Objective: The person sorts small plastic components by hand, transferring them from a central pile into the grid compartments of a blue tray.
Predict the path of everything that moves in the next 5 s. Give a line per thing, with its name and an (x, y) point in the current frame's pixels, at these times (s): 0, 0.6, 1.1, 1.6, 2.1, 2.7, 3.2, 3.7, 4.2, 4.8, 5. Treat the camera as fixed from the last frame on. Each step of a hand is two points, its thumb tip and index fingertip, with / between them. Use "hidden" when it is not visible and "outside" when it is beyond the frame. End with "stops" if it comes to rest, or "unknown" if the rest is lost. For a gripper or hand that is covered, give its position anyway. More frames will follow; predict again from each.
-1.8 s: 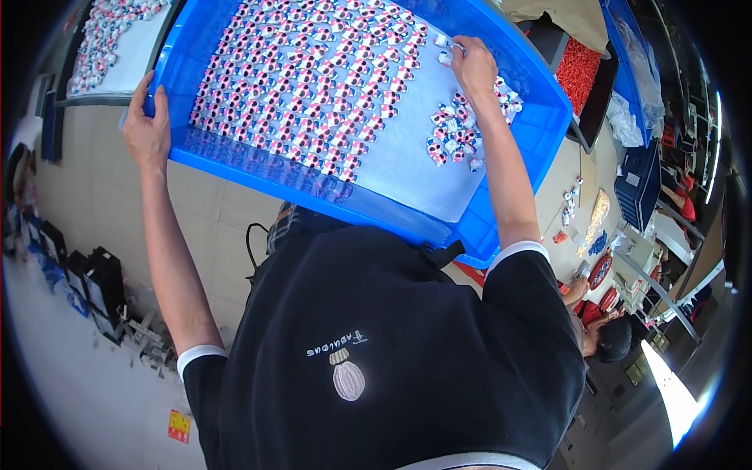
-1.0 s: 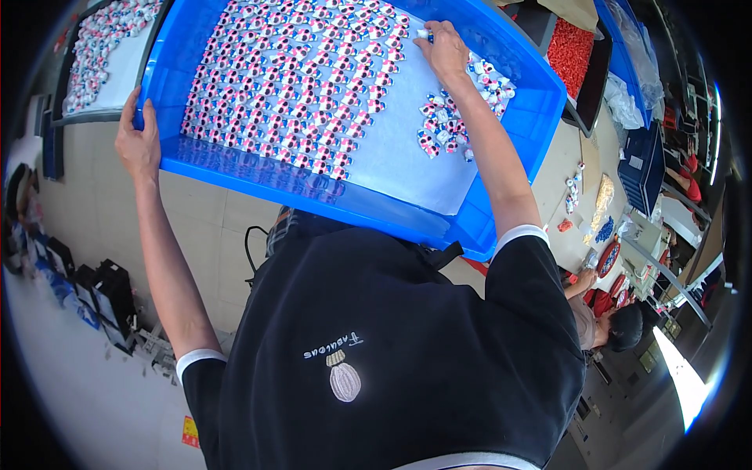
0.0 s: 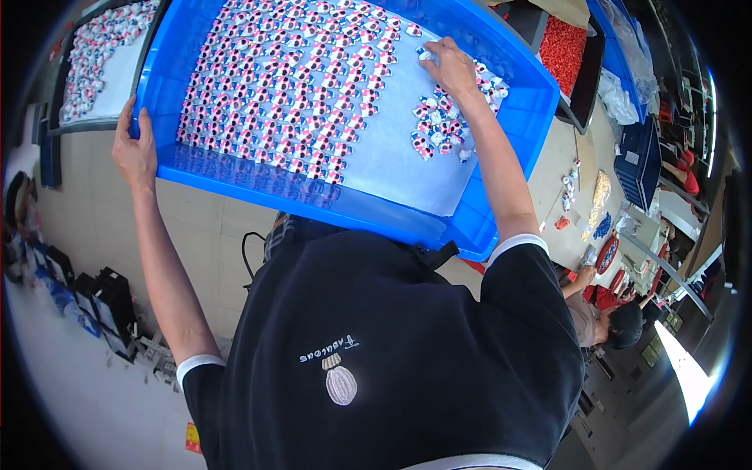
small white, pink and blue figurine: (424, 54) (406, 54) (413, 54) (408, 39) stops
small white, pink and blue figurine: hidden hidden hidden hidden (430, 50) (420, 65) (412, 63) (404, 50) stops
small white, pink and blue figurine: hidden hidden hidden hidden hidden hidden hidden hidden (443, 51) (428, 54) (424, 56)
right hand: (429, 56)/(427, 45) (423, 51)/(420, 39) (413, 59)/(410, 49) (419, 36)/(424, 35) (423, 54)/(430, 43) (414, 73)/(418, 58) (418, 69)/(415, 54) (406, 56)/(412, 49) (440, 56)/(450, 51) (424, 55)/(427, 45) (419, 62)/(423, 52)

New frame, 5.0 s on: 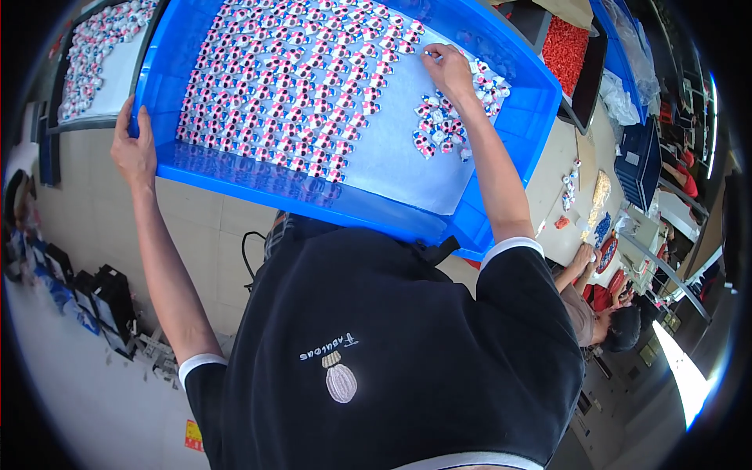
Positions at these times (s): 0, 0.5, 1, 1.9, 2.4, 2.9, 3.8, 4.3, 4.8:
small white, pink and blue figurine: (428, 55) (414, 72) (402, 61) stops
small white, pink and blue figurine: hidden hidden hidden hidden hidden (440, 84) (392, 91) stops
small white, pink and blue figurine: hidden hidden hidden hidden hidden hidden (455, 94) (393, 111) (396, 112)
right hand: (422, 61)/(426, 50) (419, 78)/(419, 65) (416, 64)/(418, 53) (397, 86)/(399, 70) (421, 82)/(422, 70) (435, 89)/(442, 80) (457, 96)/(452, 83) (391, 118)/(394, 107) (394, 118)/(400, 106)

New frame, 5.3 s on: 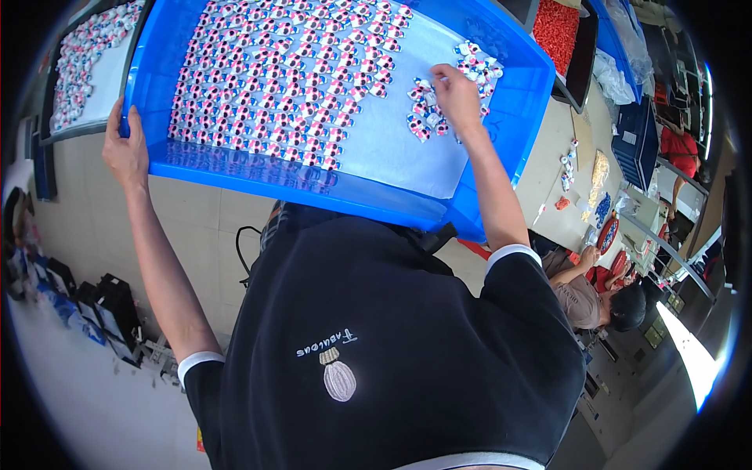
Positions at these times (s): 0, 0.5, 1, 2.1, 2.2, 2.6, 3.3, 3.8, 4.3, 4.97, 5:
small white, pink and blue figurine: hidden (415, 89) (371, 102) stops
small white, pink and blue figurine: hidden hidden (412, 80) (377, 129) (378, 129) (375, 132) (367, 124) (371, 118) stops
small white, pink and blue figurine: hidden hidden hidden hidden hidden hidden hidden (417, 93) (415, 95) (359, 127) (360, 127)
right hand: (429, 82)/(432, 71) (418, 95)/(417, 79) (413, 83)/(409, 70) (378, 128)/(381, 128) (383, 134)/(389, 132) (385, 139)/(385, 126) (379, 128)/(380, 119) (373, 127)/(372, 114) (411, 95)/(416, 83) (362, 136)/(362, 121) (363, 135)/(363, 119)

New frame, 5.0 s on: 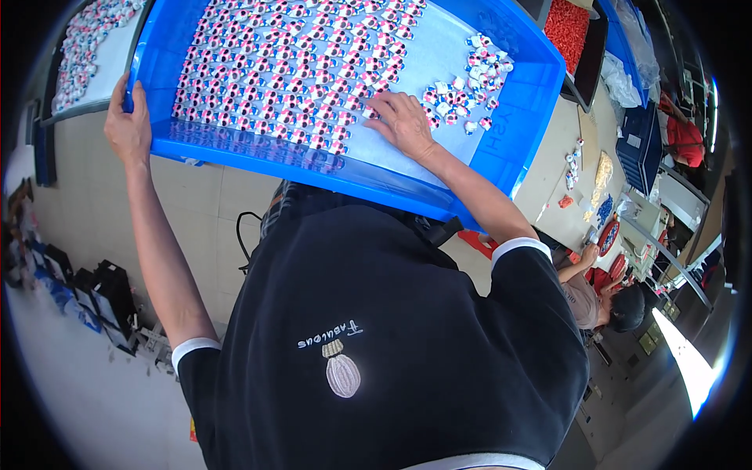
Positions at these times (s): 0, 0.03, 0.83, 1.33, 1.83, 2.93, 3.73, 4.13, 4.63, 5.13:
small white, pink and blue figurine: hidden hidden hidden hidden hidden (420, 116) (362, 135) (362, 127) stops
small white, pink and blue figurine: hidden hidden hidden hidden hidden hidden (430, 95) (427, 94) (369, 145) (359, 139)
right hand: (371, 122)/(372, 107) (372, 121)/(373, 105) (389, 99)/(394, 74) (396, 70)/(405, 45) (399, 36)/(414, 15) (430, 117)/(414, 109) (362, 142)/(362, 126) (428, 101)/(428, 85) (373, 150)/(368, 137) (444, 131)/(424, 120)

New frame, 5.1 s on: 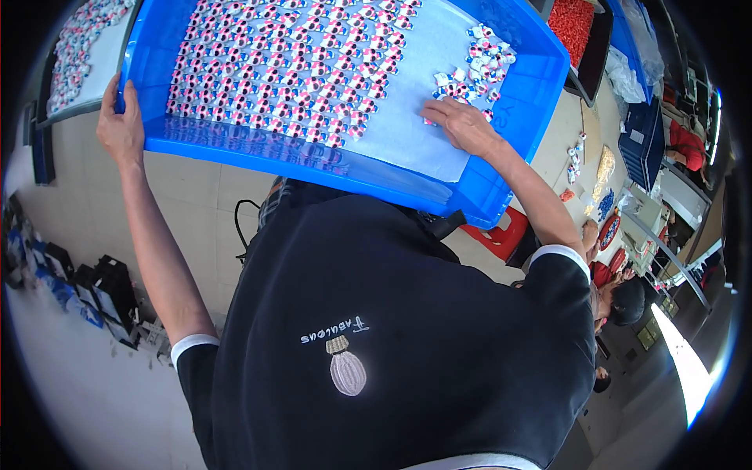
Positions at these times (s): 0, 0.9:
small white, pink and blue figurine: (429, 119) (356, 145)
right hand: (444, 123)/(424, 112) (363, 146)/(363, 141)

